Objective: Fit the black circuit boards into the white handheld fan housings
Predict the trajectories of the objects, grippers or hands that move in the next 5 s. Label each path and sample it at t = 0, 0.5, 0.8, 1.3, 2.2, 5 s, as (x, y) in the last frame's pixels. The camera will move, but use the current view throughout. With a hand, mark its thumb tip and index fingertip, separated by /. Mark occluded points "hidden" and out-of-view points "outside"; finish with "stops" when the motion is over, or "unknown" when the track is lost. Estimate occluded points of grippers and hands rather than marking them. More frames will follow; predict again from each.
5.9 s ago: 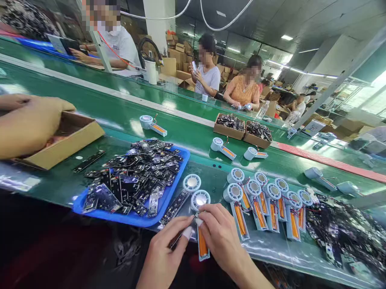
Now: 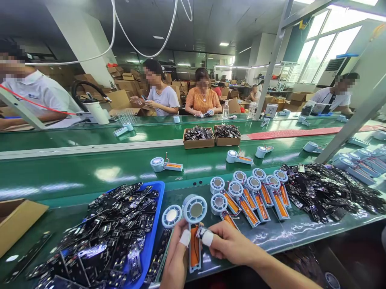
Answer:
white handheld fan housing: (192, 223) (193, 224) (197, 224) (195, 227) (192, 221) (237, 157)
black circuit board: (202, 233) (209, 236) (213, 236) (205, 233) (197, 229) (243, 159)
white handheld fan housing: (165, 165) (165, 165) (165, 165) (165, 165) (165, 165) (165, 225)
white handheld fan housing: (238, 158) (238, 158) (238, 158) (238, 158) (238, 158) (190, 191)
right hand: (199, 237)/(213, 256) (203, 240)/(203, 232) (212, 241)/(208, 225) (218, 244)/(209, 224) (205, 245)/(199, 218) (197, 204)/(190, 182)

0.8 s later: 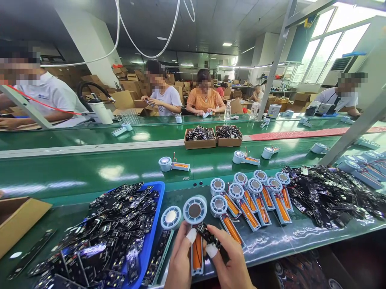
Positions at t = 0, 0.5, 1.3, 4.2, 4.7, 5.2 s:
white handheld fan housing: (195, 227) (193, 231) (190, 225) (239, 160) stops
black circuit board: (212, 240) (203, 237) (195, 234) (245, 162) stops
white handheld fan housing: (173, 165) (173, 165) (173, 165) (164, 227) (183, 220) (183, 220)
white handheld fan housing: (244, 159) (244, 159) (244, 159) (189, 193) (203, 213) (205, 212)
left hand: (191, 226)/(193, 217) (191, 225)/(193, 215) (189, 232)/(190, 221) (164, 212)/(170, 195) (150, 198)/(156, 192) (136, 194)/(135, 182)
right hand: (211, 245)/(207, 228) (217, 248)/(208, 228) (204, 248)/(198, 220) (197, 206)/(190, 184) (211, 234)/(201, 216) (196, 237)/(180, 224)

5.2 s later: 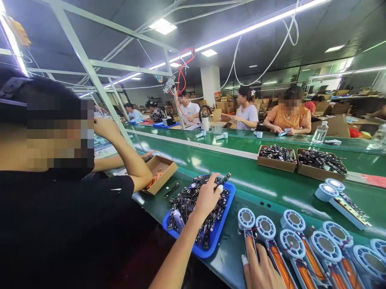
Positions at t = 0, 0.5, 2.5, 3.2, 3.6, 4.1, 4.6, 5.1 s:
white handheld fan housing: (249, 230) (250, 252) (243, 246) (244, 247) (245, 256) (240, 259) (235, 258) (235, 258)
black circuit board: (222, 181) (223, 260) (226, 262) (229, 260) (231, 261) (225, 266) (220, 258) (221, 257)
left hand: (219, 187)/(220, 178) (233, 269)/(228, 260) (231, 261)/(235, 269) (225, 266)/(236, 267) (227, 264)/(233, 280) (220, 263)/(226, 252) (219, 262)/(224, 250) (219, 267)/(225, 272)
right hand: (253, 261)/(242, 235) (264, 272)/(255, 263) (241, 258)/(236, 261) (242, 261)/(234, 259) (238, 263)/(234, 263) (257, 261)/(250, 246) (241, 257)/(231, 256) (235, 272)/(222, 271)

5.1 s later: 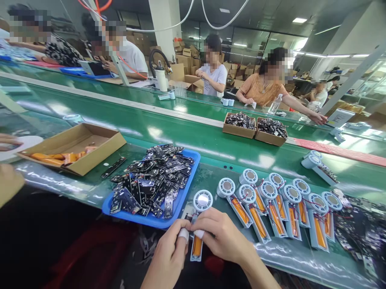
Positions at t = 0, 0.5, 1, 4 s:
left hand: (183, 230)/(190, 231) (186, 231)/(191, 231) (190, 225)/(194, 226) (185, 227)/(184, 216)
right hand: (200, 230)/(186, 234) (198, 222)/(191, 215) (198, 224)/(192, 227) (205, 219)/(197, 215)

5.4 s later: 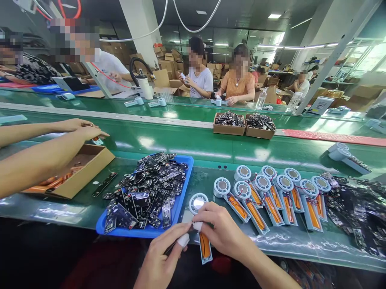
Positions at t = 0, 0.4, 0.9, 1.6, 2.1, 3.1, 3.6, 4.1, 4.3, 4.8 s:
white handheld fan housing: (201, 223) (202, 222) (198, 218) (195, 217) (190, 214) (193, 215) (193, 218) (195, 213) (195, 207) (197, 209)
black circuit board: (186, 230) (192, 228) (197, 262) (199, 234) (197, 221) (200, 230) (201, 232) (201, 222) (201, 217) (201, 228)
left hand: (187, 236)/(192, 228) (186, 235)/(191, 221) (185, 224)/(204, 221) (199, 221)/(194, 208) (191, 217)/(186, 207) (193, 220)/(188, 208) (188, 213)/(194, 204) (187, 212)/(193, 201) (190, 212)/(187, 202) (192, 212)/(192, 204)
right hand: (197, 222)/(186, 228) (194, 227)/(190, 228) (198, 245)/(183, 234) (207, 228)/(204, 213) (216, 222)/(208, 220) (199, 230)/(200, 232) (212, 241)/(205, 219) (216, 233)/(208, 211) (209, 228)/(205, 203) (201, 253)/(201, 205)

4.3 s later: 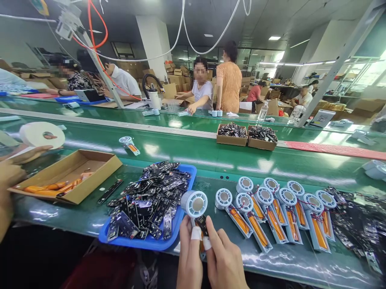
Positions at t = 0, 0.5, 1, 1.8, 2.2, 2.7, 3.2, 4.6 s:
white handheld fan housing: (197, 219) (198, 221) (204, 213) (204, 213) (201, 210) stops
white handheld fan housing: (232, 210) (232, 210) (232, 210) (232, 210) (232, 210) (224, 217) (225, 231) (212, 236)
black circuit board: (203, 228) (202, 239) (208, 230) (205, 226) (192, 222) stops
black circuit board: hidden hidden hidden (164, 168) (146, 167) (210, 229) (214, 239) (190, 248)
left hand: (191, 224)/(188, 213) (193, 224)/(193, 215) (203, 218)/(204, 214) (163, 173)/(158, 171) (153, 171)/(153, 176) (210, 235)/(215, 227) (223, 235)/(222, 230) (207, 236)/(203, 236)
right hand: (210, 242)/(207, 215) (201, 269)/(202, 217) (206, 244)/(206, 215) (214, 242)/(207, 230) (234, 236)/(225, 226) (232, 222)/(228, 228) (232, 226)/(225, 225) (215, 241)/(206, 232)

